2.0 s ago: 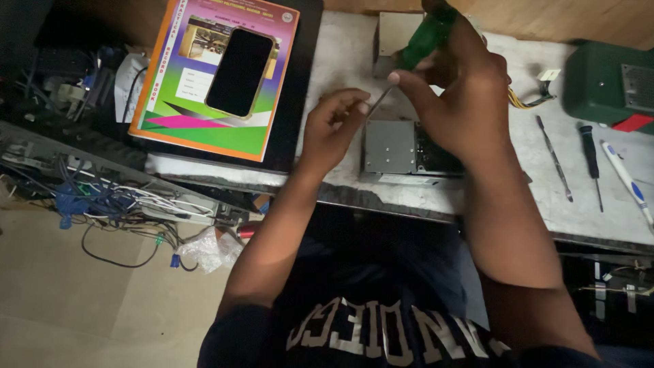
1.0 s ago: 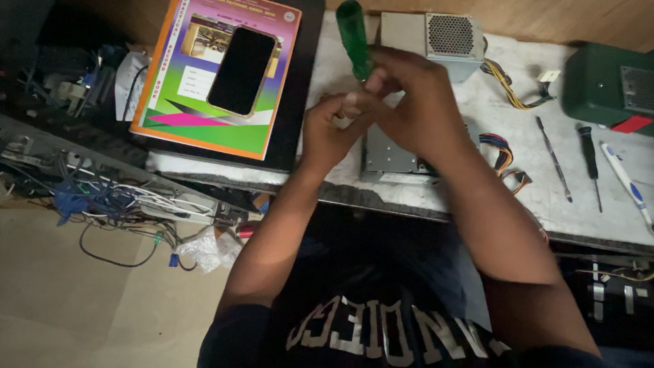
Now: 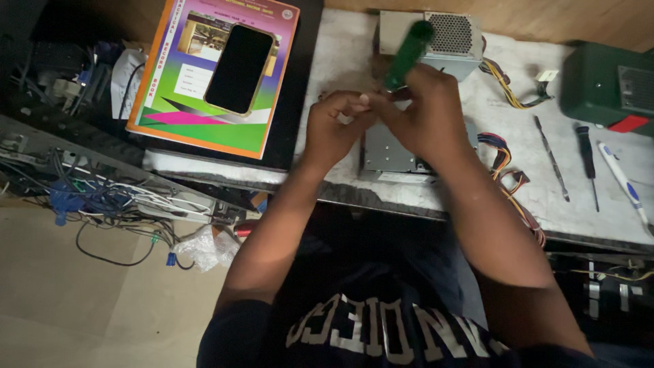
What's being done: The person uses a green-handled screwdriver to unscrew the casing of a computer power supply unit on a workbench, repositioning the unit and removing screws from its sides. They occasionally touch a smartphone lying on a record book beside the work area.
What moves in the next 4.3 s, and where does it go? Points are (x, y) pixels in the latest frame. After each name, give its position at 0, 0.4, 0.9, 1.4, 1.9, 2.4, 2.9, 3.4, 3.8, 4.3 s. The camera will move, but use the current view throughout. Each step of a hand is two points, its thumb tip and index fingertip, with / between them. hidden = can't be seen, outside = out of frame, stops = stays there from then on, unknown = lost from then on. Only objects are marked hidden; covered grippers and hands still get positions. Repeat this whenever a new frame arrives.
green-handled screwdriver: (394, 79) (402, 83) (434, 83) (458, 97) (468, 117) (474, 126) (473, 129) (470, 110) (418, 71) (414, 68)
left hand: (375, 114)/(367, 100) (376, 114)/(373, 90) (367, 124)/(371, 115) (369, 124)/(364, 113) (369, 128)/(364, 115) (358, 122)/(364, 115) (359, 126)/(365, 116) (362, 118)/(363, 113) (360, 119)/(369, 114) (363, 119)/(371, 113)
right hand: (367, 97)/(374, 58) (370, 98)/(381, 45) (403, 99)/(423, 43) (427, 106)/(453, 62) (431, 124)/(459, 77) (436, 129)/(466, 84) (436, 134)/(463, 92) (429, 115)/(460, 77) (390, 91)/(410, 40) (388, 85)/(406, 32)

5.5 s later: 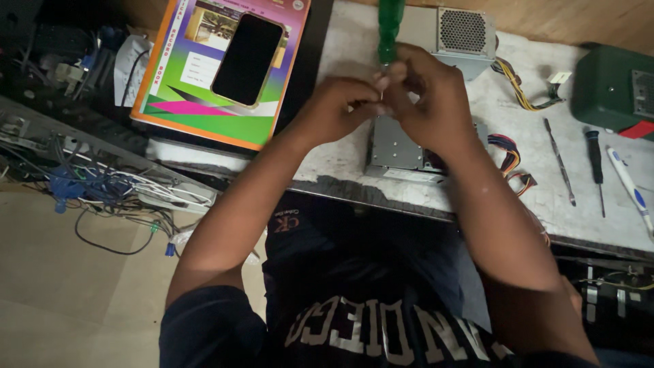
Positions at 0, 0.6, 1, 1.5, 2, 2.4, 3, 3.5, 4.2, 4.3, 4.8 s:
green-handled screwdriver: (386, 53) (406, 59) (480, 74) (523, 116) (576, 157) (595, 168) (602, 170) (594, 171) (516, 213) (456, 226) (335, 140)
left hand: (382, 112)/(380, 105) (379, 120)/(378, 108) (374, 116)/(378, 111) (347, 98)/(348, 91) (320, 112)/(322, 112) (259, 92)/(244, 60) (379, 190)/(357, 137) (382, 193)/(361, 144) (388, 223)/(376, 176) (401, 247)/(399, 194) (342, 169)/(347, 158)
right hand: (389, 78)/(389, 52) (386, 83)/(397, 77) (440, 88)/(453, 75) (475, 117)/(487, 107) (531, 150)/(538, 144) (606, 167)/(592, 170) (573, 161)/(574, 160) (556, 163)/(563, 160) (466, 201)/(474, 208) (412, 227)/(423, 221) (446, 196)/(491, 121)

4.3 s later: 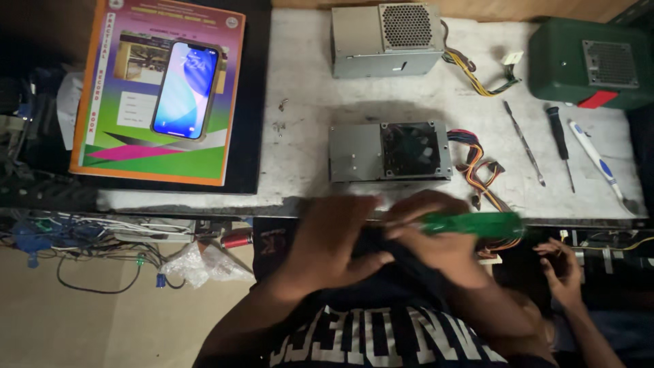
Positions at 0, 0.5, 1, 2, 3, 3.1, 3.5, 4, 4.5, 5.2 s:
green-handled screwdriver: (434, 223) (301, 153) (305, 150) (296, 152) (323, 125) (324, 124) (328, 128) (334, 125) (318, 129) (322, 130)
left hand: (382, 254)/(371, 202) (314, 181)/(317, 169) (350, 202)/(318, 162) (328, 187)/(315, 169) (366, 199)/(322, 127) (366, 196)/(325, 130) (364, 195)/(327, 134) (364, 188)/(334, 125) (348, 190)/(318, 140) (349, 190)/(323, 136)
right hand: (391, 230)/(401, 223) (421, 194)/(452, 112) (424, 198)/(436, 128) (441, 186)/(448, 125) (440, 198)/(448, 130) (440, 197)/(448, 130) (437, 194)/(447, 129) (441, 187)/(443, 118) (398, 191)/(402, 123) (398, 193)/(405, 128)

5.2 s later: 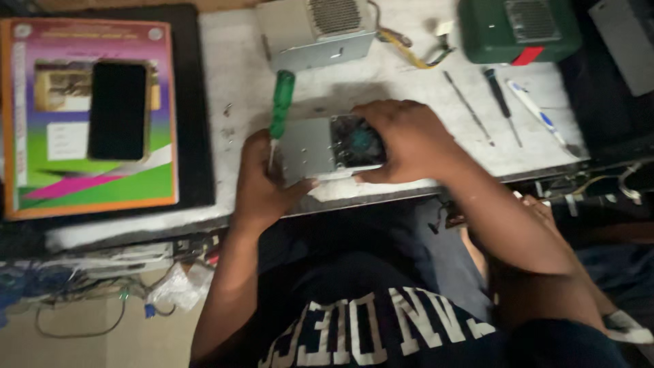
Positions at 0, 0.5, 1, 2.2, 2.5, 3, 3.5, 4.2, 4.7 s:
green-handled screwdriver: (277, 128) (284, 126) (269, 125) (268, 124) (271, 122) (240, 116) (330, 164) (275, 135) (395, 89)
grey power supply with exposed fan: (336, 146) (332, 145) (374, 121) (560, 30) (564, 21) stops
grey power supply with honeycomb grille: (315, 30) (315, 30) (315, 30) (315, 30) (315, 30) (317, 29) (316, 78) (335, 138) (343, 151)
left hand: (316, 182)/(279, 134) (319, 179)/(277, 133) (305, 172)/(272, 143) (290, 166)/(271, 149) (289, 163)/(272, 148) (270, 149)/(257, 143) (323, 180)/(314, 181) (279, 158)/(278, 152) (378, 139)/(375, 125)
right hand: (364, 176)/(358, 111) (378, 175)/(357, 107) (415, 164)/(417, 82) (549, 50)/(592, 32) (558, 32)/outside (343, 69)/outside (358, 105)/(345, 36) (374, 162)/(355, 98) (383, 112)/(408, 38)

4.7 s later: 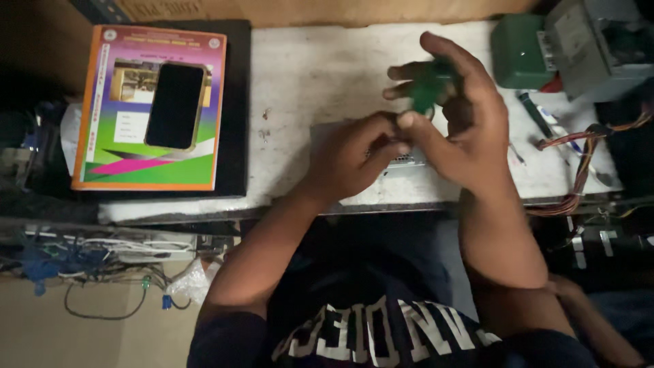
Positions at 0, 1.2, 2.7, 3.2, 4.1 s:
green-handled screwdriver: (422, 102) (453, 100) (471, 121) (470, 95) (469, 112)
left hand: (402, 150)/(400, 137) (432, 148)/(424, 133) (433, 160)/(431, 147) (424, 150)/(427, 143) (430, 155)/(426, 145)
right hand: (409, 121)/(437, 55) (440, 105)/(451, 58) (549, 58)/(475, 110) (462, 106)/(475, 68) (493, 145)/(451, 126)

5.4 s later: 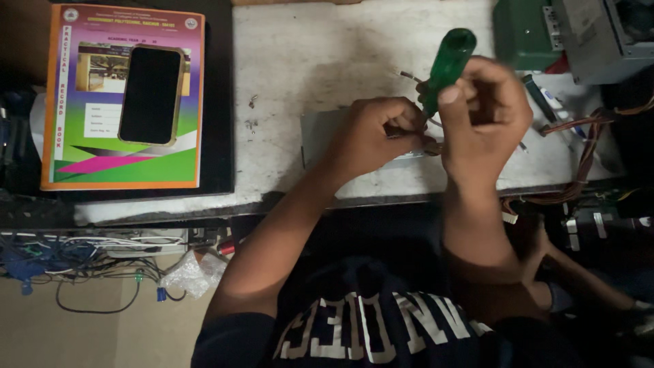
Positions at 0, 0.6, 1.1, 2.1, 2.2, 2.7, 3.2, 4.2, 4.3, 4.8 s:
green-handled screwdriver: (433, 98) (423, 76) (401, 73) (398, 56) (402, 60) (427, 43) (430, 54) (437, 45) (444, 44) (445, 43)
left hand: (425, 141)/(422, 127) (432, 133)/(427, 114) (421, 122)/(414, 109) (413, 108)/(412, 89) (413, 110)/(414, 91) (408, 96)/(410, 77) (404, 91)/(410, 73) (394, 99)/(412, 74) (398, 96)/(411, 77) (414, 92)/(412, 76)
right hand: (446, 85)/(458, 67) (437, 147)/(430, 124) (414, 146)/(422, 135) outside (474, 27)/(485, 5) (421, 49)/outside (438, 42)/outside (441, 0)/(430, 17) (449, 2)/(433, 29) outside/(477, 33)

